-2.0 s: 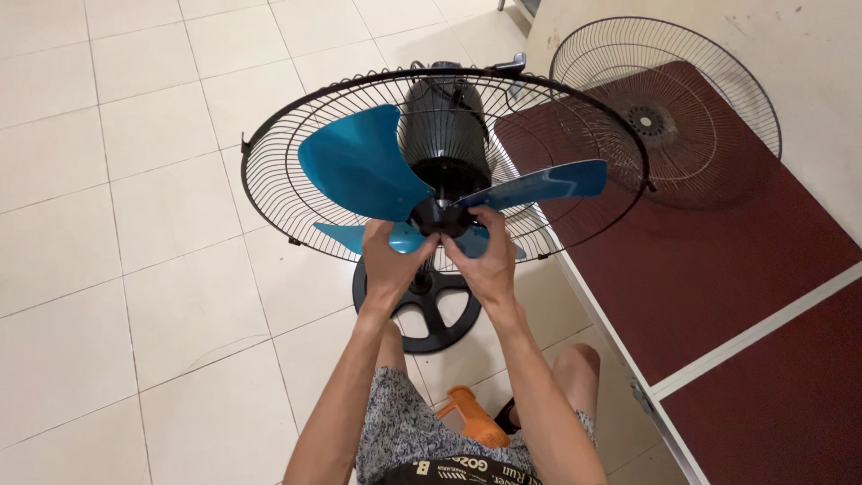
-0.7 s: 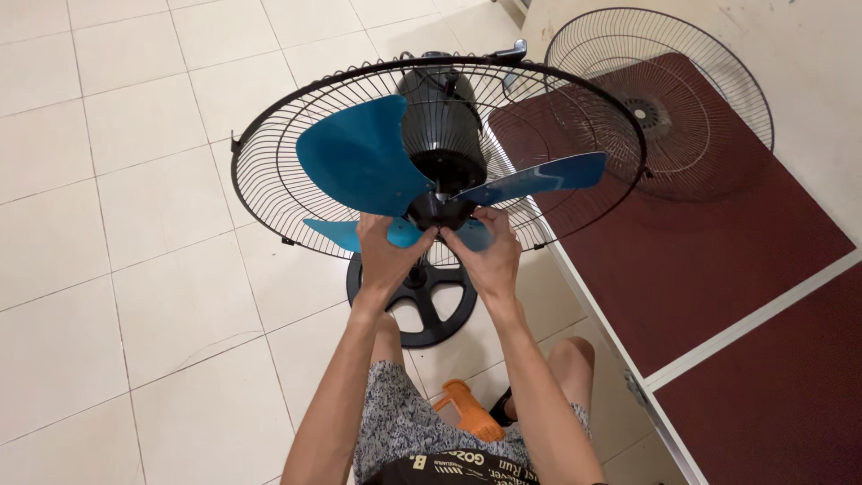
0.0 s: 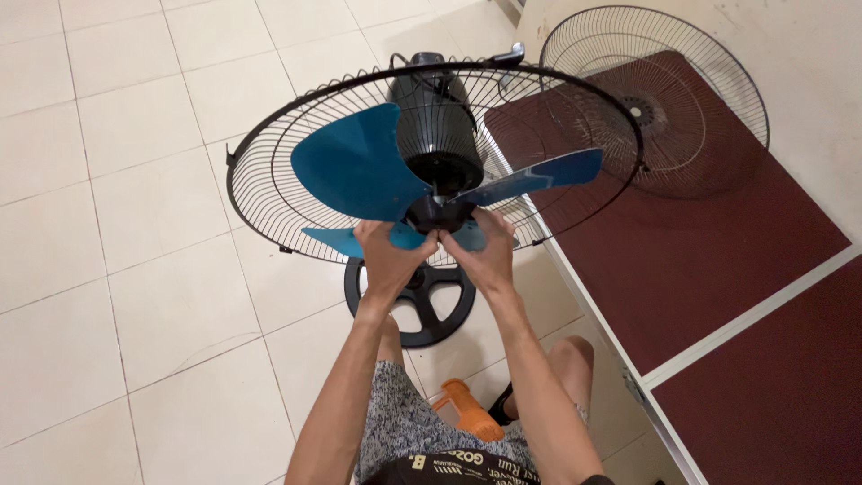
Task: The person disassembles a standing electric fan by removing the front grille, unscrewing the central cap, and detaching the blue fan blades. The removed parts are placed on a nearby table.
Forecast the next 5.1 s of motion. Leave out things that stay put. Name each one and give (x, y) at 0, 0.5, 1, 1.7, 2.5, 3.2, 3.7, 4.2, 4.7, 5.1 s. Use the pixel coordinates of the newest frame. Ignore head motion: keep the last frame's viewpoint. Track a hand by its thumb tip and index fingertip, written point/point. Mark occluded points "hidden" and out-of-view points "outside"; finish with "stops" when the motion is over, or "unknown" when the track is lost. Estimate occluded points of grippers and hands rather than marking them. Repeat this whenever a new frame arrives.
blue four-blade fan propeller with black hub: (438, 213) (438, 214) (440, 212) (441, 213) (441, 215) (444, 211) (445, 210) (447, 207) (453, 210) (455, 211)
left hand: (435, 233)/(415, 210) (436, 235)/(414, 217) (438, 233)/(415, 216) (435, 232)/(415, 215) (430, 232)/(414, 219) (422, 224)/(408, 201) (405, 239)/(410, 225) (400, 232)/(401, 231) (430, 221)/(442, 193) (433, 209)/(425, 186)
right hand: (441, 234)/(459, 215) (443, 235)/(451, 217) (445, 231)/(458, 216) (438, 230)/(450, 215) (435, 233)/(461, 216) (433, 233)/(473, 209) (427, 237)/(478, 208) (437, 213)/(481, 211) (427, 213)/(485, 205) (425, 223)/(482, 202)

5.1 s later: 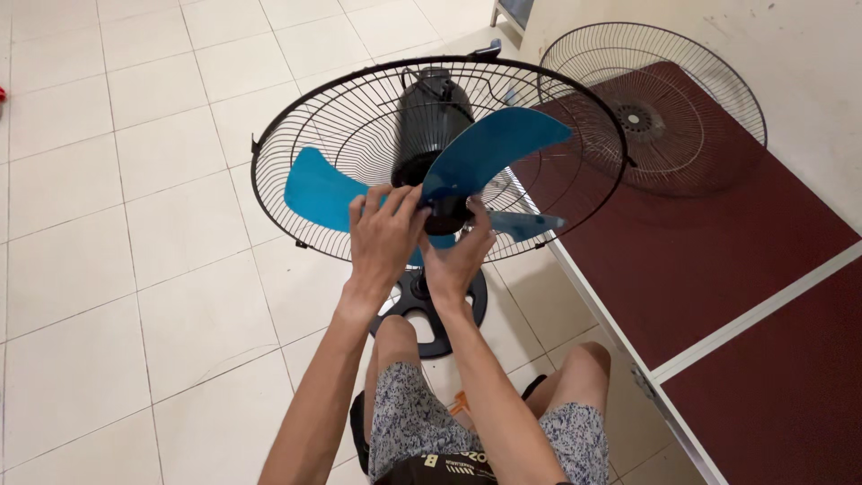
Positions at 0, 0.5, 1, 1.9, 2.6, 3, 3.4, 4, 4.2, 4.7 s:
left hand: (424, 210)/(415, 188) (435, 210)/(417, 205) (437, 226)/(423, 200) (433, 232)/(417, 205) (433, 227)/(413, 210) (399, 244)/(405, 229) (393, 254)/(392, 221) (430, 188)/(439, 168) (427, 173)/(430, 167) (427, 170)/(430, 176)
right hand: (418, 225)/(472, 202) (455, 225)/(470, 221) (444, 230)/(480, 211) (441, 232)/(476, 215) (437, 230)/(478, 205) (421, 222)/(476, 211) (412, 224)/(473, 203) (413, 230)/(465, 205) stops

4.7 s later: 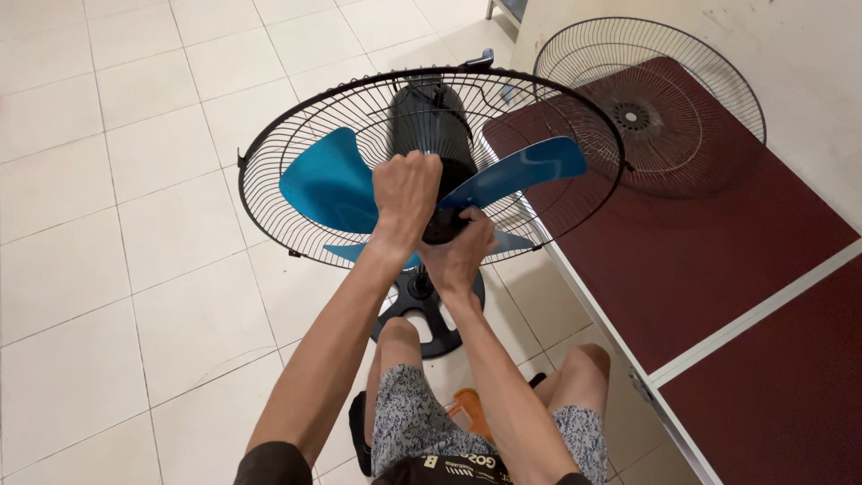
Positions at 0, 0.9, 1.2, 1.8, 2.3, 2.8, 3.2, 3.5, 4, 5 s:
blue four-blade fan propeller with black hub: (442, 222) (443, 253) (452, 270) (551, 299) (677, 336) (773, 372) (836, 389) (846, 373) (833, 370) (827, 362)
left hand: (422, 172)/(425, 179) (412, 182)/(416, 183) (423, 210)/(422, 218) (520, 274)/(516, 263) (602, 349)/(668, 295) (688, 364)/(766, 321) (746, 373)/(832, 342) (764, 359)/(836, 322) (758, 357)/(820, 318) (744, 353)/(804, 320)
right hand: (408, 231)/(461, 212) (413, 263)/(467, 239) (424, 286)/(476, 253) (517, 315)/(576, 282) (631, 345)/(707, 323) (734, 374)/(813, 359) (809, 391)/outside (843, 370)/outside (835, 366)/outside (832, 362)/(858, 346)

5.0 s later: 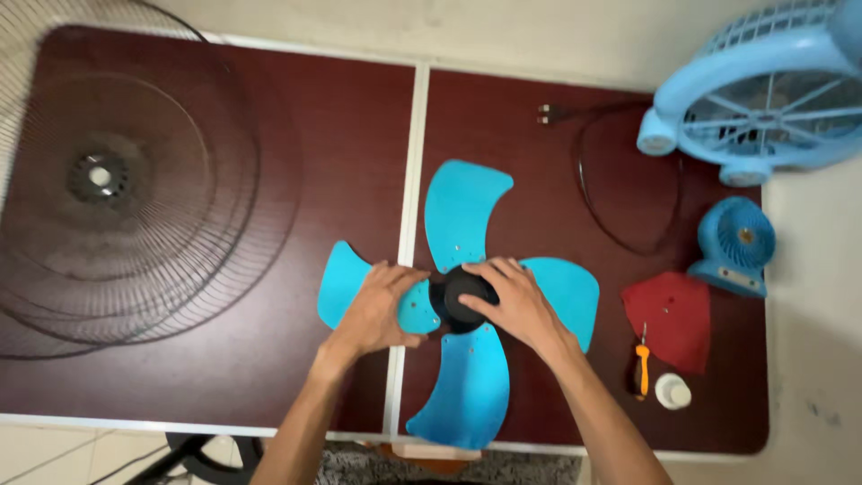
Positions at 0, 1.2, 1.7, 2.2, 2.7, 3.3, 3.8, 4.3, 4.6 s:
blue four-blade fan propeller with black hub: (462, 298) (466, 331) (455, 327) (459, 317) (465, 344) (463, 328) (466, 316) stops
left hand: (420, 341)/(427, 273) (423, 334)/(432, 270) (411, 362)/(421, 292) (414, 357)/(424, 289) (415, 356)/(427, 291) (412, 349)/(429, 287) (418, 337)/(430, 278) (431, 375)/(418, 338) (433, 391)/(412, 327)
right hand: (463, 299)/(465, 267) (468, 299)/(477, 268) (466, 323)/(470, 289) (472, 319)/(474, 288) (476, 316)/(481, 290) (479, 314)/(484, 286) (486, 299)/(488, 274) (534, 304)/(541, 279) (532, 319)/(537, 295)

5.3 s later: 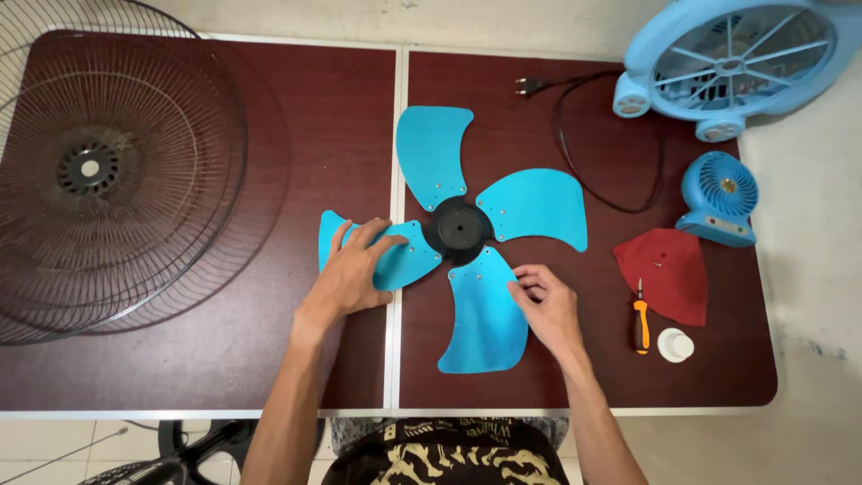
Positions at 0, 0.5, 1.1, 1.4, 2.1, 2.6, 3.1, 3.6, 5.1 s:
blue four-blade fan propeller with black hub: (458, 229) (471, 225) (477, 225) (477, 225) (477, 225) (477, 225) (477, 225) (477, 225) (473, 245)
orange and black screwdriver: (641, 321) (641, 321) (641, 321) (641, 321) (637, 304) (601, 304) (502, 336) (499, 317) (488, 284)
left hand: (388, 298)/(402, 242) (405, 276)/(408, 252) (467, 298)/(472, 284) (513, 303)/(522, 292) (566, 313)/(579, 306) (556, 296)/(555, 255) (460, 311)/(459, 300) (447, 323)/(451, 315) (466, 309)/(458, 289)
right hand: (511, 285)/(515, 274) (511, 286)/(517, 272) (536, 288)/(539, 272) (568, 298)/(574, 284) (619, 310)/(638, 297) (588, 311)/(602, 294) (498, 343)/(501, 326) (509, 322)/(516, 297) (478, 291)/(492, 265)

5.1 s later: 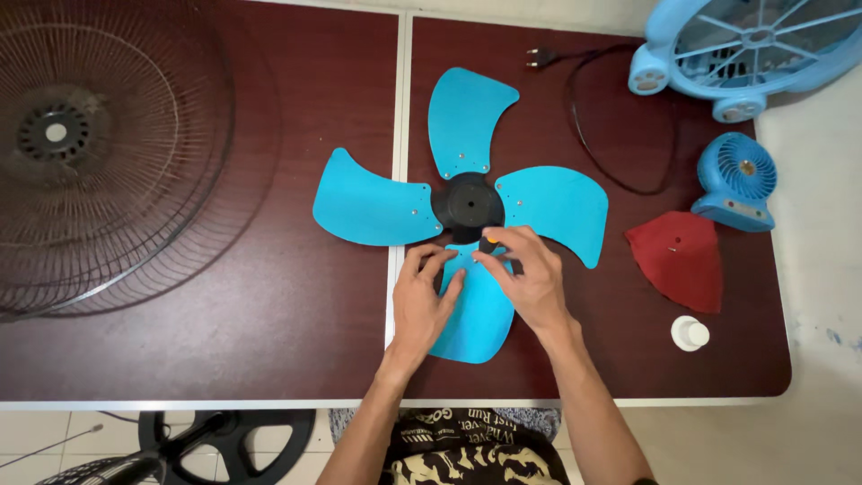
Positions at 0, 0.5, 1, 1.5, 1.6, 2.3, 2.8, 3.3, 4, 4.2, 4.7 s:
left hand: (463, 274)/(454, 254) (472, 271)/(474, 244) (472, 265)/(474, 245) (467, 265)/(471, 242) (468, 263)/(472, 239) (462, 269)/(464, 243) (464, 273)/(458, 251) (465, 272)/(458, 252) (470, 270)/(466, 256) (470, 270)/(469, 256) (473, 255)/(478, 222)
right hand: (475, 255)/(490, 226) (471, 257)/(485, 244) (473, 257)/(478, 244) (462, 261)/(473, 244) (465, 254)/(473, 240) (463, 263)/(472, 241) (480, 250)/(474, 237) (488, 246)/(482, 227) (479, 255)/(476, 239) (489, 243)/(485, 228) (495, 241)/(486, 226)

